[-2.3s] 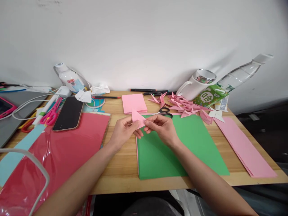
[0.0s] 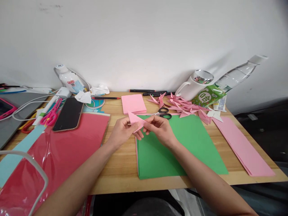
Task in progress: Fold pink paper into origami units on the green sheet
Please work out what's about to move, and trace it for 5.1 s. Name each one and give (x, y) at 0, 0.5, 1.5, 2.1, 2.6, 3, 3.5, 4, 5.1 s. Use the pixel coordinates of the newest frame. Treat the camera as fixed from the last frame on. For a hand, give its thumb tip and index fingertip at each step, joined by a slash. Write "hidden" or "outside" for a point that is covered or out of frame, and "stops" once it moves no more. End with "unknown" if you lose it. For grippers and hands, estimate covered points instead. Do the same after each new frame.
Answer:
folded pink origami unit: (136, 121) (136, 123) (136, 127) (139, 130) (139, 130) (139, 127) (136, 126) (138, 126) (143, 123)
left hand: (144, 124)/(144, 126) (138, 123)/(140, 122) (136, 127)/(136, 125) (140, 129)/(137, 125) (141, 130)/(140, 128) (139, 127)/(137, 124) (138, 125)/(136, 122) (142, 127)/(138, 125) (139, 124)/(142, 126)
right hand: (144, 124)/(145, 125) (143, 125)/(143, 123) (144, 128)/(140, 126) (144, 128)/(140, 123) (144, 128)/(136, 124) (146, 125)/(142, 116) (145, 125)/(144, 123) (141, 127)/(140, 125) (142, 126)/(144, 124)

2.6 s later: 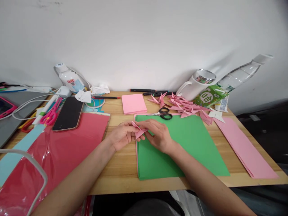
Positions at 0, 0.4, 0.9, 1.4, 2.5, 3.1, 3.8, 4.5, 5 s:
folded pink origami unit: (139, 130) (139, 127) (136, 126) (138, 126) (143, 123) (144, 125) (143, 125) (147, 122) (146, 123)
left hand: (141, 131)/(141, 128) (139, 127)/(137, 124) (138, 125)/(136, 122) (142, 127)/(138, 125) (139, 124)/(143, 126) (145, 129)/(142, 132) (145, 127)/(141, 129) (144, 128)/(142, 130) (147, 129)/(144, 130)
right hand: (144, 128)/(136, 124) (147, 125)/(142, 116) (145, 126)/(144, 123) (141, 127)/(140, 125) (142, 126)/(145, 124) (142, 128)/(145, 125) (143, 129)/(141, 123) (144, 123)/(145, 121) (143, 125)/(144, 123)

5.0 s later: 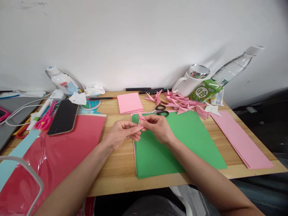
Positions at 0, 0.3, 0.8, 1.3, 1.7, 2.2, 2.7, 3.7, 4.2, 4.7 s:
left hand: (142, 128)/(140, 130) (141, 124)/(141, 130) (141, 128)/(140, 128) (140, 125)/(139, 124) (140, 123)/(139, 124) (140, 123)/(137, 124) (140, 124)/(142, 122) (140, 126)/(140, 125) (139, 123)/(138, 125) (138, 124)/(139, 121)
right hand: (139, 124)/(139, 122) (139, 122)/(140, 121) (139, 125)/(140, 120) (140, 122)/(139, 120) (139, 122)/(138, 122) (137, 124)/(140, 126) (141, 121)/(139, 117) (140, 122)/(140, 118) (148, 117)/(141, 121) (144, 120)/(143, 118)

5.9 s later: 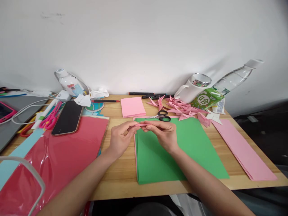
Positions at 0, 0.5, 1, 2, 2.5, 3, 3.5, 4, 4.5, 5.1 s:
left hand: (139, 127)/(139, 125) (139, 126)/(140, 127) (141, 128)/(142, 129) (143, 131)/(136, 128) (141, 126)/(138, 127) (138, 124)/(135, 124) (136, 123)/(133, 123) (137, 123)/(134, 123) (143, 131)/(138, 130) (142, 128)/(141, 130)
right hand: (146, 127)/(146, 122) (147, 128)/(147, 124) (147, 127)/(148, 126) (142, 128)/(142, 132) (144, 127)/(144, 125) (148, 125)/(150, 117) (149, 125)/(151, 116) (150, 124)/(153, 117) (143, 132)/(142, 130) (145, 129)/(142, 129)

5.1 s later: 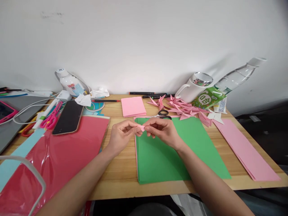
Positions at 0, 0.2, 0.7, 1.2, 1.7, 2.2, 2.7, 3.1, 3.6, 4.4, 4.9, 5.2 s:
folded pink origami unit: (141, 128) (141, 127) (141, 126) (143, 124) (141, 124) (143, 129) (144, 132) (144, 132) (144, 133) (143, 133) (142, 132) (144, 134)
left hand: (143, 128)/(142, 129) (143, 126)/(141, 127) (141, 126)/(139, 124) (142, 125)/(141, 122) (143, 126)/(141, 121) (142, 129)/(141, 128) (143, 131)/(147, 134) (144, 132)/(148, 133) (143, 131)/(141, 131) (143, 128)/(140, 127) (147, 132)/(145, 138) (149, 136)/(146, 141)
right hand: (145, 129)/(143, 128) (145, 127)/(144, 128) (145, 130)/(142, 127) (143, 130)/(143, 124) (144, 125)/(141, 126) (144, 126)/(142, 124) (146, 129)/(145, 126) (145, 127)/(145, 125) (144, 127)/(144, 126) (144, 128)/(145, 126) (145, 127)/(145, 126) (145, 128)/(147, 124)

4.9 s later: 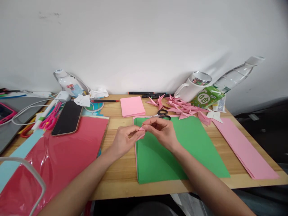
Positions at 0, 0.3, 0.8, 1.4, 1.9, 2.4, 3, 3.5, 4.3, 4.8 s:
folded pink origami unit: (141, 132) (143, 134) (143, 128) (140, 130) (171, 111) hidden hidden hidden hidden hidden
pink square paper sheet: (132, 106) (132, 106) (132, 106) (132, 106) (132, 106) (132, 106) (130, 105) (126, 109) (139, 118) (138, 120)
left hand: (146, 132)/(145, 138) (148, 136)/(145, 141) (143, 132)/(139, 136) (139, 132)/(137, 137) (127, 122)/(130, 120) (127, 123)/(130, 116) (124, 121)/(129, 114) (119, 116)/(120, 113) (138, 127)/(128, 106) (136, 124)/(135, 117)
right hand: (144, 127)/(144, 126) (144, 128)/(146, 124) (142, 130)/(143, 125) (140, 132)/(139, 129) (169, 106)/(171, 106) (151, 118)/(149, 118) (146, 125)/(141, 126) (143, 124)/(142, 113) (143, 130)/(143, 122) (144, 123)/(148, 110)

